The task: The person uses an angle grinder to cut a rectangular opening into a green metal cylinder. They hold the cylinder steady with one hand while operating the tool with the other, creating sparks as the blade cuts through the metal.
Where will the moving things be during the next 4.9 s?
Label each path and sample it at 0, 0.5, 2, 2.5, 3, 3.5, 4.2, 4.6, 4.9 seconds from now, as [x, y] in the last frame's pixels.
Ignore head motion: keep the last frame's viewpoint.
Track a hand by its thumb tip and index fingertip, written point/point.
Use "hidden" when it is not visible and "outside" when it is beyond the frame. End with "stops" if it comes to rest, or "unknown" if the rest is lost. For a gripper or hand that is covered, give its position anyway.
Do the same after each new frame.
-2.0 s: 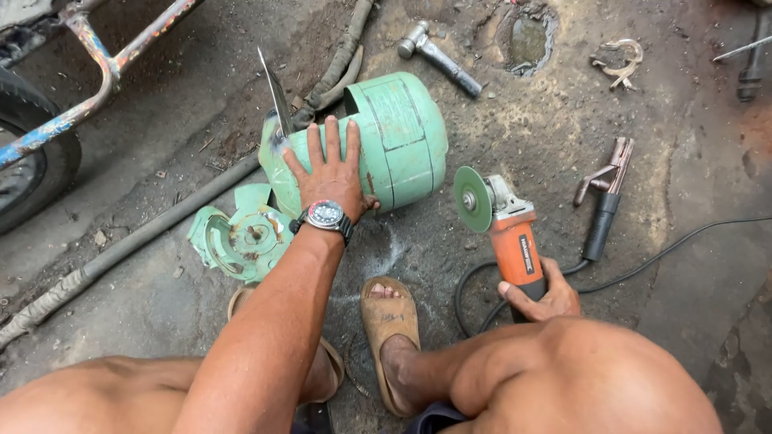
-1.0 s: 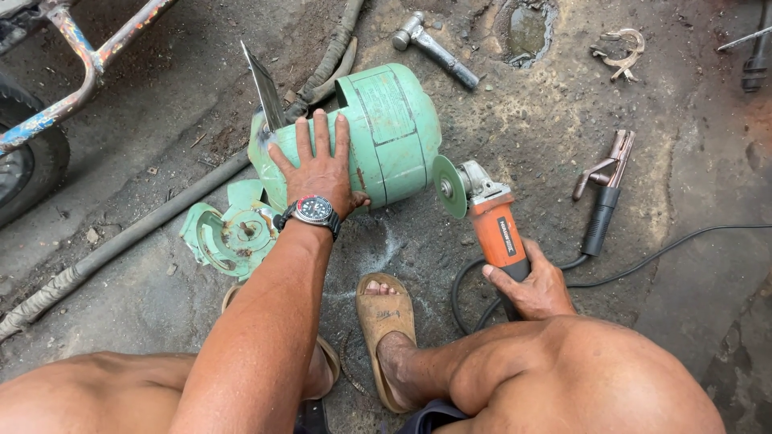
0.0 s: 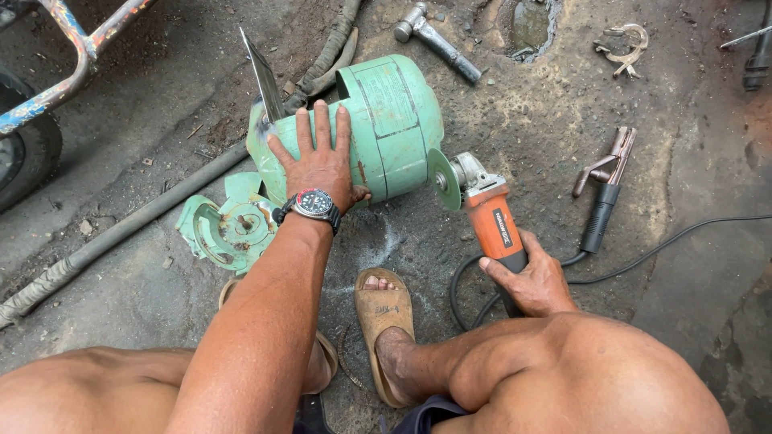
orange angle grinder: [490, 218] [491, 216] [494, 185] [492, 174] [495, 187] [492, 174] [490, 160] [495, 191] [496, 192]
right hand: [482, 262]/[508, 232] [484, 261]/[508, 231] [484, 233]/[510, 207] [482, 222]/[508, 197] [486, 237]/[512, 213] [481, 223]/[508, 201] [481, 208]/[507, 185] [484, 240]/[511, 215] [483, 242]/[512, 217]

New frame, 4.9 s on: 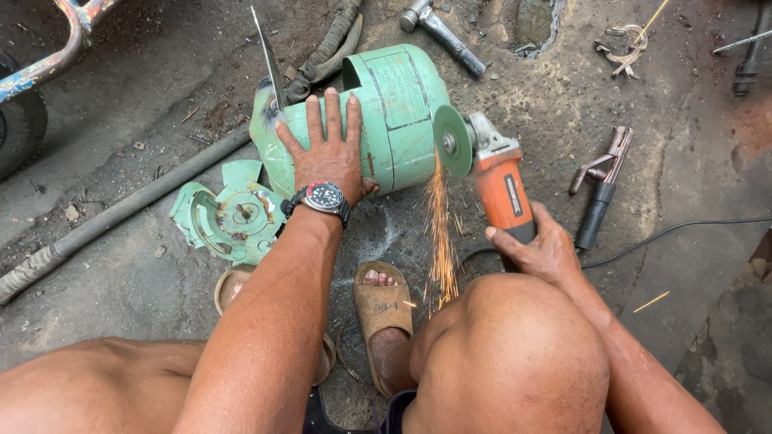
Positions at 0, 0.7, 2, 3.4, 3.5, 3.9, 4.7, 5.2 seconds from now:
orange angle grinder: [502, 187] [499, 166] [496, 189] [497, 212] [496, 213] [494, 203] [493, 213] [503, 231]
right hand: [489, 236]/[516, 212] [487, 216]/[512, 194] [483, 233]/[500, 211] [484, 254]/[498, 226] [484, 255]/[500, 228] [482, 245]/[502, 214] [479, 257]/[495, 232] [489, 272]/[507, 246]

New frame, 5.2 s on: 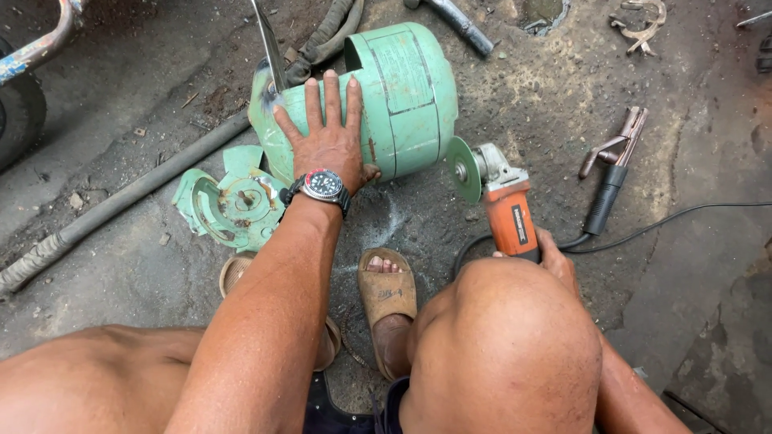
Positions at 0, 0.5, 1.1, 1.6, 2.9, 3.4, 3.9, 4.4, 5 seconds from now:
green metal cylinder: [356, 106] [355, 107] [355, 106] [355, 107] [358, 112] [356, 106] [355, 109] [357, 113] [365, 123]
orange angle grinder: [510, 216] [507, 173] [508, 175] [504, 158] [504, 136] [498, 159] [502, 129] [502, 135] [544, 217]
left hand: [377, 175]/[352, 81] [378, 175]/[352, 81] [380, 177]/[353, 82] [380, 176]/[354, 81] [377, 181]/[360, 89] [380, 175]/[354, 81] [377, 180]/[359, 90] [375, 181]/[361, 99] [396, 146]/[348, 69]
right hand: [495, 258]/[514, 232] [496, 219]/[516, 193] [497, 222]/[517, 194] [490, 206]/[510, 190] [489, 186]/[512, 170] [486, 207]/[504, 195] [486, 178]/[512, 163] [485, 184]/[513, 169] [519, 260]/[548, 239]

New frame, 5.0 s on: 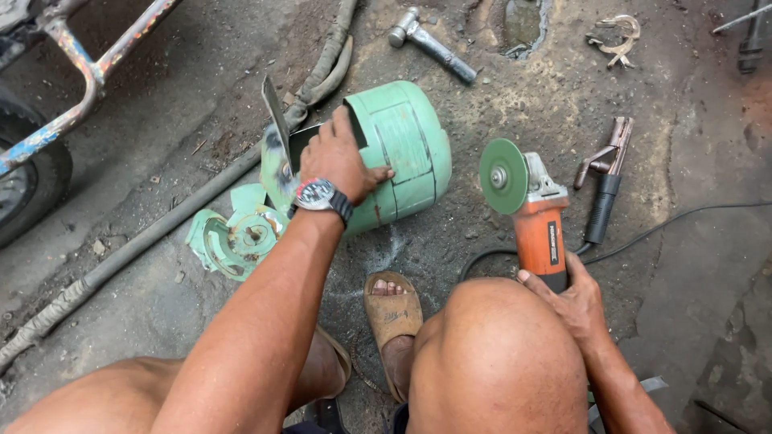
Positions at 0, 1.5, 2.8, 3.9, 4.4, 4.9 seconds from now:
green metal cylinder: [359, 157] [337, 137] stops
orange angle grinder: [538, 231] [524, 224] [479, 216] [477, 201] stops
left hand: [390, 175]/[341, 110] [357, 186]/[351, 160] [369, 185]/[350, 156] [371, 181]/[355, 158] stops
right hand: [518, 275]/[545, 253] [503, 268]/[527, 248] [468, 257]/[490, 228] [466, 244]/[489, 217] stops

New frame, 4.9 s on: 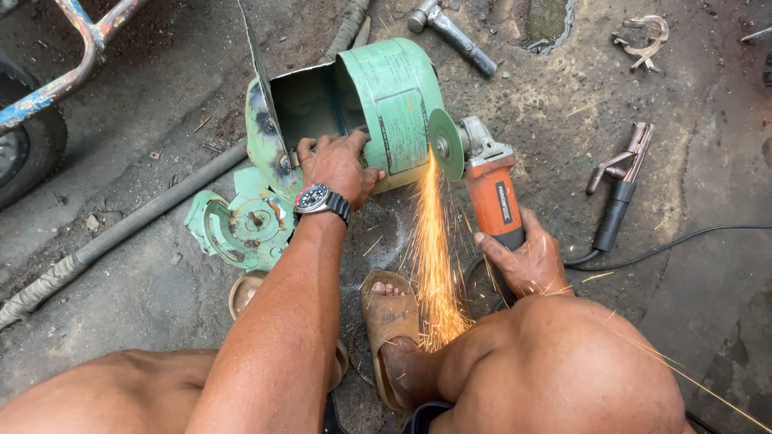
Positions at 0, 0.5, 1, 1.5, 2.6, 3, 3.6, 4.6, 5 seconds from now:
green metal cylinder: [346, 121] [346, 122] [346, 123] [347, 123] [348, 124] [349, 127] [349, 120] [369, 129] [372, 121]
orange angle grinder: [493, 195] [493, 185] [494, 183] [494, 181] [493, 167] [492, 161] [491, 213] [531, 240] [520, 237]
left hand: [381, 174]/[368, 147] [382, 173]/[368, 146] [382, 174]/[368, 147] [384, 173]/[369, 148] [383, 176]/[370, 152] [382, 180]/[369, 158] [384, 173]/[371, 150] [398, 120]/[380, 114] [404, 118]/[386, 115]
right hand: [477, 239]/[503, 215] [480, 227]/[505, 201] [476, 226]/[503, 204] [479, 226]/[506, 205] [476, 211]/[501, 194] [476, 207]/[502, 192] [474, 259]/[501, 235] [507, 281]/[534, 256] [499, 274]/[522, 252]

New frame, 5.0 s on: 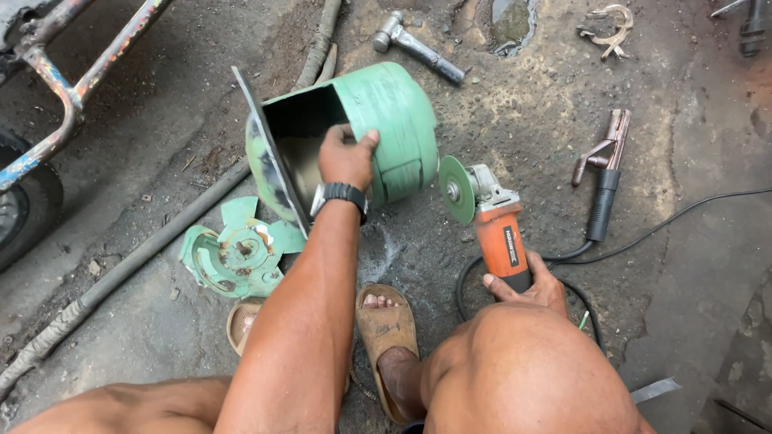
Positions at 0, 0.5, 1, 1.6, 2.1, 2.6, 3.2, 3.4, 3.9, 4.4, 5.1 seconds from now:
green metal cylinder: [343, 141] [338, 126] [338, 127] [338, 126] [337, 127] [337, 126] [338, 131] [340, 131] stops
orange angle grinder: [499, 236] [479, 223] [480, 211] [481, 204] [482, 201] [485, 189] [487, 189] [487, 177] [488, 175] [489, 176] [486, 164]
left hand: [372, 134]/[356, 134] [363, 104]/[348, 108] [364, 102]/[350, 107] [367, 100]/[352, 104] [368, 102]/[355, 106] [367, 98]/[347, 99] [372, 106]/[356, 107] [376, 110]/[361, 111] [378, 118]/[366, 119] stops
right hand: [483, 276]/[505, 251] [471, 264]/[491, 236] [470, 250]/[492, 225] [473, 245]/[496, 217] [473, 242]/[495, 216] [475, 228]/[495, 206] [475, 230]/[497, 207] [474, 221]/[497, 199] [477, 220]/[499, 200] [477, 222]/[500, 200] [475, 211]/[499, 189]

